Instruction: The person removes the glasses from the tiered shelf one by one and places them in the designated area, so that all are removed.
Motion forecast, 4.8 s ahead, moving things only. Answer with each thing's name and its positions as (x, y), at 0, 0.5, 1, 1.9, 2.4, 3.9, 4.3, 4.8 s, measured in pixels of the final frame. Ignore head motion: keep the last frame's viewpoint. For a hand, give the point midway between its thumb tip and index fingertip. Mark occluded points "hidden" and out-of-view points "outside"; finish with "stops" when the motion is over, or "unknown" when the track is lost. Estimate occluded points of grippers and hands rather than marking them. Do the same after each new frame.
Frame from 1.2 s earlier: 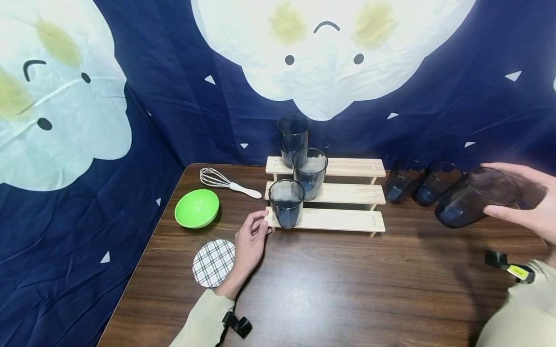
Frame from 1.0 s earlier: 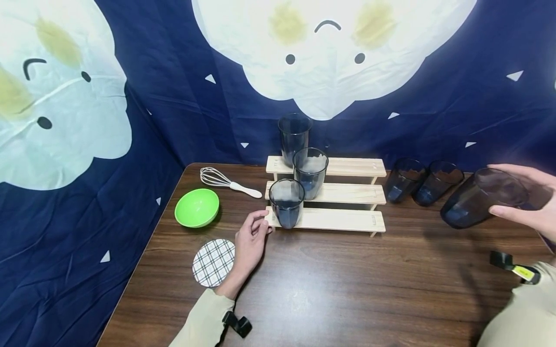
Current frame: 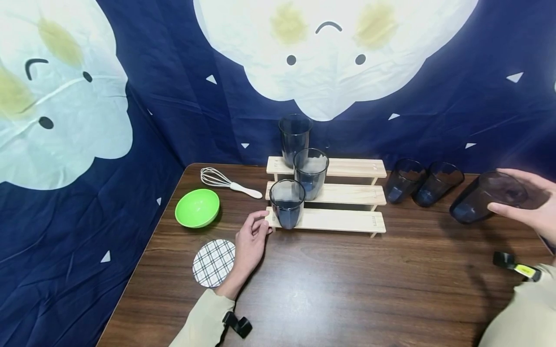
dark blue tinted glass: (486, 197) (486, 194) (481, 192) (473, 190) stops
right hand: (490, 189) (490, 185) (485, 177) (477, 177) (478, 178) (507, 156) (513, 146) (500, 141)

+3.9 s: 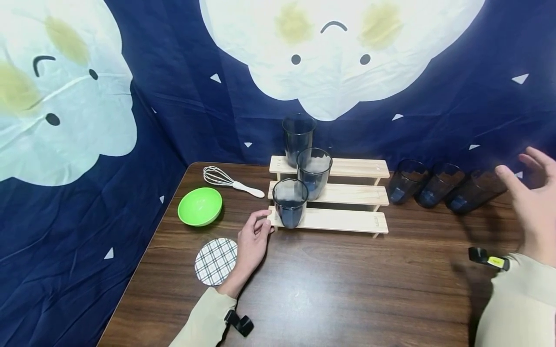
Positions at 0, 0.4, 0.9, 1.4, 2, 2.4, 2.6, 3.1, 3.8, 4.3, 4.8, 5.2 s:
right hand: (511, 158) (517, 147) (505, 142) (466, 145) (420, 158) (394, 162) (375, 165) (348, 157) (326, 142) (317, 131) (305, 125) (296, 123)

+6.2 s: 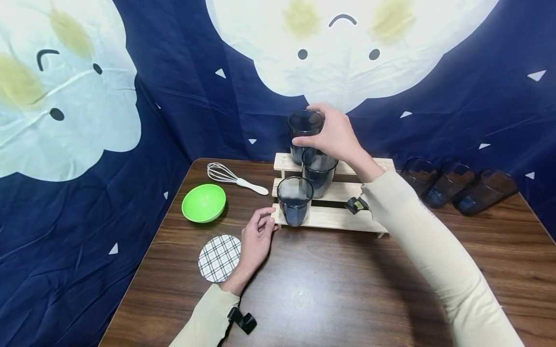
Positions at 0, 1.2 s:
dark blue tinted glass: (305, 135) (308, 111)
right hand: (293, 123) (295, 92)

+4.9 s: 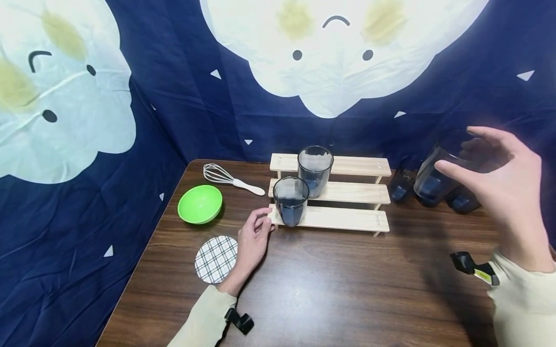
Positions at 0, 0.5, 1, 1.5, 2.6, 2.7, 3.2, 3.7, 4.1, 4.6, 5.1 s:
dark blue tinted glass: (448, 169) (450, 182) (438, 191) (434, 201) (417, 209) stops
right hand: (446, 147) (444, 167) (436, 180) (430, 191) (416, 201) (416, 201) (415, 201) (415, 202) (417, 201) (425, 196) (428, 183)

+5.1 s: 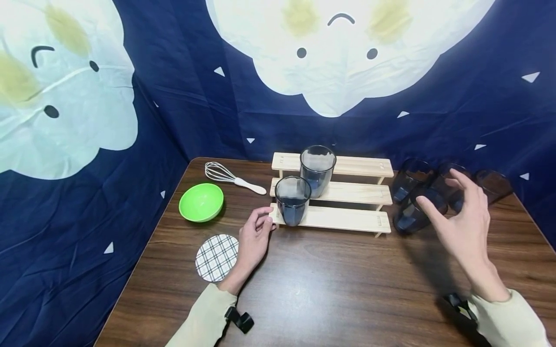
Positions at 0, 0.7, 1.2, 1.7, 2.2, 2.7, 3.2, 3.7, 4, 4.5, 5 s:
right hand: (431, 185) (398, 181) (375, 181) (354, 180) (336, 179) (327, 170) (320, 163) (313, 159) stops

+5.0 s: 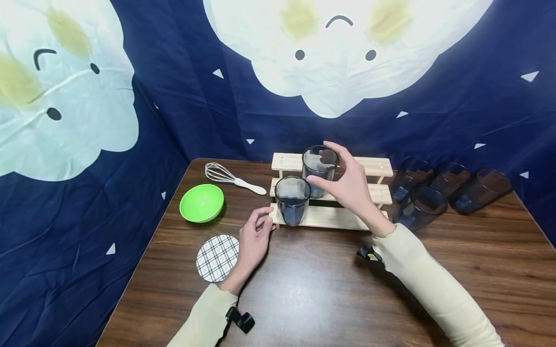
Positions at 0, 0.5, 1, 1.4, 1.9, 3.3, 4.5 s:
dark blue tinted glass: (319, 172) (326, 172) (335, 175) (345, 179) (358, 187) (396, 219) (438, 233)
right hand: (309, 160) (316, 161) (326, 164) (335, 168) (350, 177) (391, 215) (437, 226)

